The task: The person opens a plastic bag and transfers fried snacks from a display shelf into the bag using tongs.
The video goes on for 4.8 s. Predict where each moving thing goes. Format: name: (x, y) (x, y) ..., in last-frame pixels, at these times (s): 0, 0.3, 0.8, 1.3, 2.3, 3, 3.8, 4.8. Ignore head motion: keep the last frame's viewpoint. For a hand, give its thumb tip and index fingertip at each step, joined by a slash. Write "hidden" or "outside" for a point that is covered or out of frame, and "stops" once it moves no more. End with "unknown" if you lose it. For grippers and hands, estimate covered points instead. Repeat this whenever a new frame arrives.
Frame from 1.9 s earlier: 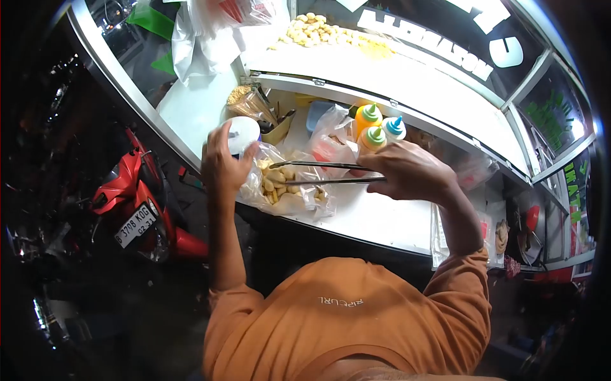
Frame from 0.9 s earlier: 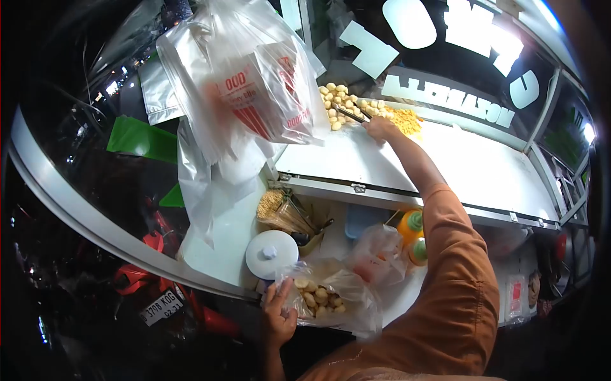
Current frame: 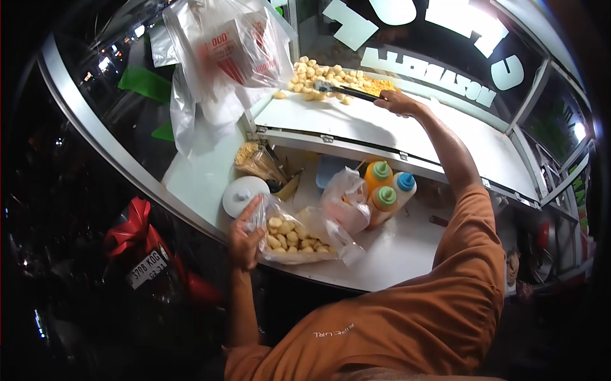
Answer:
metal tongs: (351, 91) (345, 114) (326, 220) (350, 110) (325, 77) (339, 99) (370, 112) (332, 83)
clump of fried snack balls: (325, 92) (309, 115) (291, 230) hidden hidden hidden hidden hidden
clump of fried snack balls: hidden hidden hidden hidden (320, 83) (299, 99) hidden hidden
left hand: (264, 229)/(261, 199) (262, 227)/(260, 197) (264, 244)/(260, 208) (256, 236)/(250, 200) (251, 226)/(250, 195) (256, 228)/(255, 197) (254, 236)/(250, 200) (253, 225)/(252, 193)
right hand: (375, 102)/(382, 104) (382, 122)/(390, 126) (366, 218)/(367, 201) (394, 127)/(390, 105) (334, 84)/(340, 79) (376, 110)/(384, 105) (402, 132)/(405, 112) (345, 91)/(354, 90)

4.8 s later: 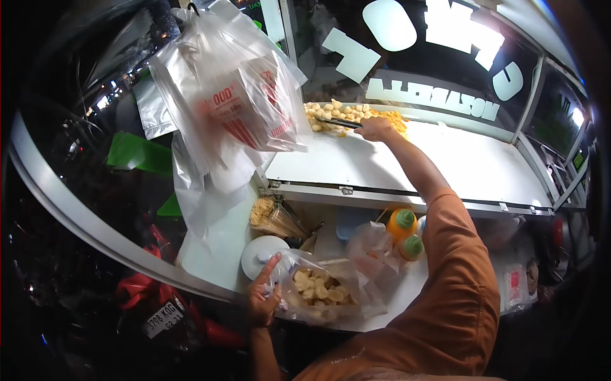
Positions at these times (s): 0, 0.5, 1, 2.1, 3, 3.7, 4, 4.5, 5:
metal tongs: (342, 123) (362, 143) (345, 290) (365, 112) (323, 116) (357, 123) (362, 158) (356, 286) (390, 124)
clear plastic bag of fried snacks: (322, 289) (324, 298) (328, 302) (322, 286) (323, 286) (324, 293) (326, 296) (328, 298) (326, 287)
clump of fried snack balls: (327, 124) (334, 145) (321, 296) hidden hidden hidden hidden hidden hidden
clump of fried snack balls: hidden hidden hidden hidden (317, 115) (332, 124) (324, 163) (319, 296) hidden
left hand: (280, 293)/(274, 259) (285, 297)/(276, 262) (287, 307)/(281, 271) (276, 292)/(273, 258) (276, 291)/(271, 259) (285, 291)/(279, 258) (282, 292)/(279, 258) (283, 300)/(274, 265) (282, 294)/(274, 258)
right hand: (356, 132)/(365, 128) (392, 152)/(398, 146) (383, 290)/(383, 261) (372, 126)/(387, 133) (329, 125)/(338, 120) (379, 133)/(387, 129) (400, 166)/(408, 165) (397, 284)/(385, 259) (401, 139)/(411, 145)

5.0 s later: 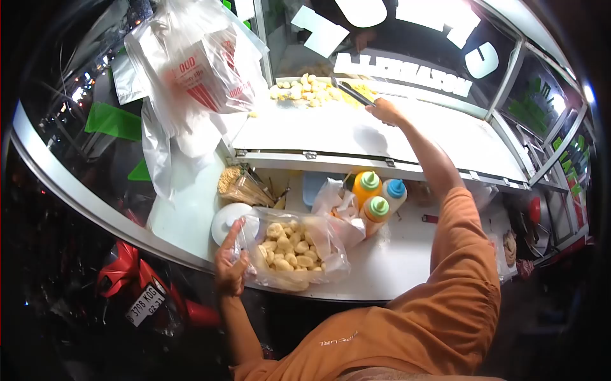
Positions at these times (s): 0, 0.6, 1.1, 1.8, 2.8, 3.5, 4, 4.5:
metal tongs: (355, 93) (325, 103) (302, 91) (324, 97) (325, 229) (331, 96) (307, 92) (302, 93)
clump of fried snack balls: hidden hidden (289, 86) (309, 98) (286, 247) hidden hidden hidden
right hand: (365, 108)/(376, 114) (334, 121)/(351, 100) (308, 101)/(323, 102) (341, 104)/(354, 113) (366, 230)/(355, 204) (334, 108)/(348, 117) (309, 103)/(326, 102) (313, 104)/(323, 101)

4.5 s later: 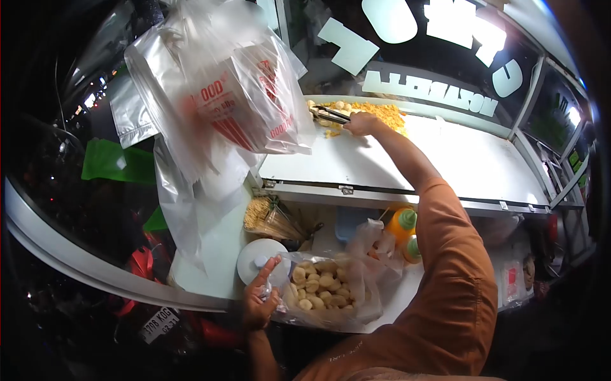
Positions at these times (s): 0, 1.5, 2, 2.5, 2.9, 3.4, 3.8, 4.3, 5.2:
metal tongs: (332, 115) (376, 123) (325, 119) (318, 111) (354, 114) (338, 122) (324, 111) (349, 116) (361, 272)
clear plastic bag of fried snacks: (325, 289) (325, 295) (322, 287) (326, 287) (326, 290) (324, 291) (324, 287) (325, 289) (329, 300)
clump of fried snack balls: hidden hidden hidden hidden hidden hidden (316, 107) (338, 120) (312, 286)
right hand: (344, 128)/(354, 124) (379, 134)/(392, 144) (317, 130)/(336, 134) (325, 126)/(336, 126) (363, 129)/(381, 131) (340, 138)/(365, 135) (326, 125)/(340, 128) (362, 125)/(379, 132) (424, 268)/(394, 237)

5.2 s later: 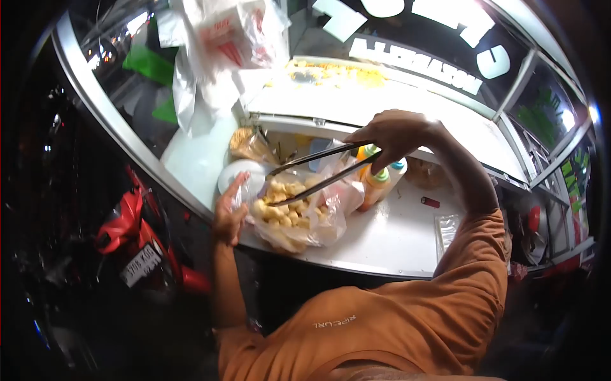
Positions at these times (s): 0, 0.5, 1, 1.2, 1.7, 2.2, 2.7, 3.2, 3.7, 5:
metal tongs: (320, 170) (360, 72) (348, 70) (335, 62) (303, 57) (317, 56) (342, 62) (316, 68) (308, 66) (317, 69)
clear plastic bag of fried snacks: (294, 210) (288, 201) (288, 196) (290, 197) (291, 197) (292, 197) (291, 197) (291, 197) (294, 196) (289, 200)
clump of fried snack balls: hidden hidden hidden hidden hidden hidden hidden hidden (297, 65) (311, 70)
right hand: (377, 172)/(349, 142) (362, 83)/(371, 90) (348, 81)/(360, 91) (338, 71)/(346, 83) (306, 69)/(311, 76) (332, 69)/(337, 64) (350, 73)/(362, 82) (312, 77)/(326, 86) (314, 78)/(323, 81) (322, 79)/(332, 80)

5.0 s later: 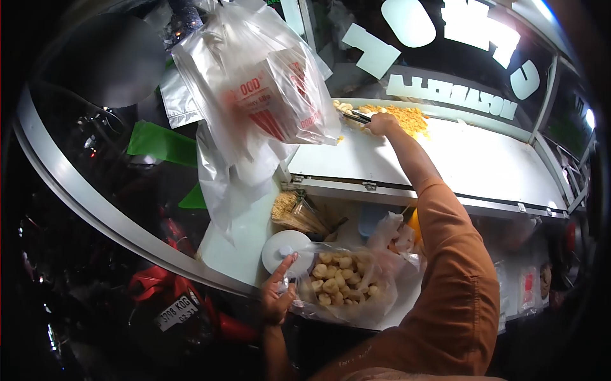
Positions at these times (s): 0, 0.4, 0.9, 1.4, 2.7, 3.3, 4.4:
metal tongs: (357, 116) (377, 124) (364, 283) (402, 123) (363, 115) (390, 143) (389, 123)
clump of fried snack balls: (351, 117) (355, 127) (335, 286) hidden hidden hidden hidden
clump of fried snack balls: hidden hidden hidden hidden (347, 106) (349, 135) hidden
right hand: (364, 127)/(375, 127) (399, 132)/(406, 129) (400, 283)/(394, 257) (414, 140)/(423, 138) (370, 128)/(382, 133) (424, 156)/(430, 153) (397, 138)/(414, 130)

